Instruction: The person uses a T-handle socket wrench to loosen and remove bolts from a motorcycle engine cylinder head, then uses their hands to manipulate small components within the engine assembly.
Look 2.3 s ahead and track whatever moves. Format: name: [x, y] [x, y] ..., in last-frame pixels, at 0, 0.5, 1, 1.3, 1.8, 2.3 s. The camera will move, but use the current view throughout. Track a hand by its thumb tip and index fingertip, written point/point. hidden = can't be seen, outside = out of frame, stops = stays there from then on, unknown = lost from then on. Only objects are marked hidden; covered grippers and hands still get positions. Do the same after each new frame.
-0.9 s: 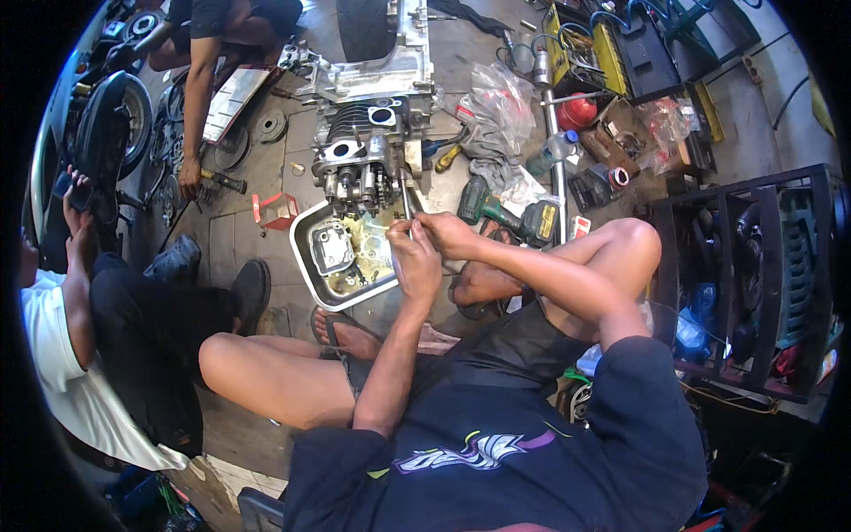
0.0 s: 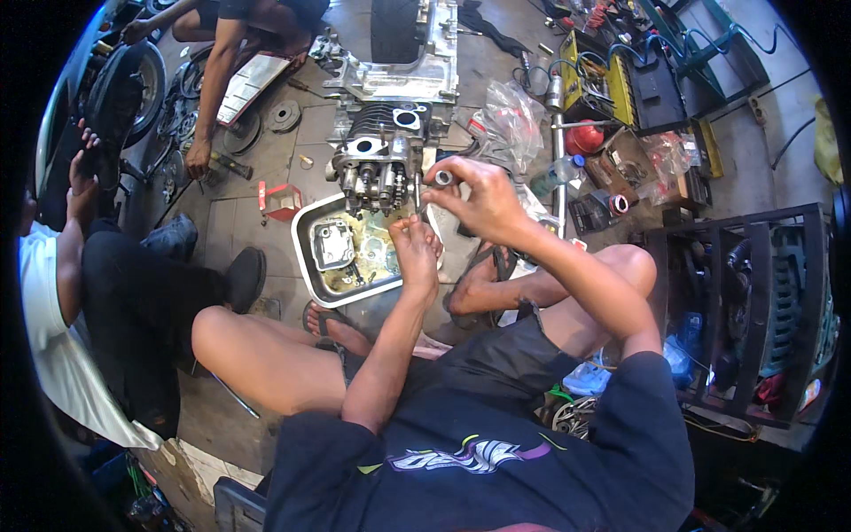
metal T-handle socket wrench: [418, 198] [421, 244] [364, 223] [352, 212] [384, 228] [379, 221]
small round metal nut: [443, 177] [433, 165] [416, 145] [417, 140] hidden hidden
left hand: [416, 216]/[416, 222] [384, 241]/[382, 248] [357, 232]/[361, 242] [341, 223]/[344, 234] [376, 241]/[378, 242] [378, 237]/[378, 232]
right hand: [432, 195]/[441, 179] [436, 169]/[443, 165] [438, 158]/[424, 145] [440, 161]/[426, 149] [446, 222]/[446, 221] [468, 235]/[466, 230]

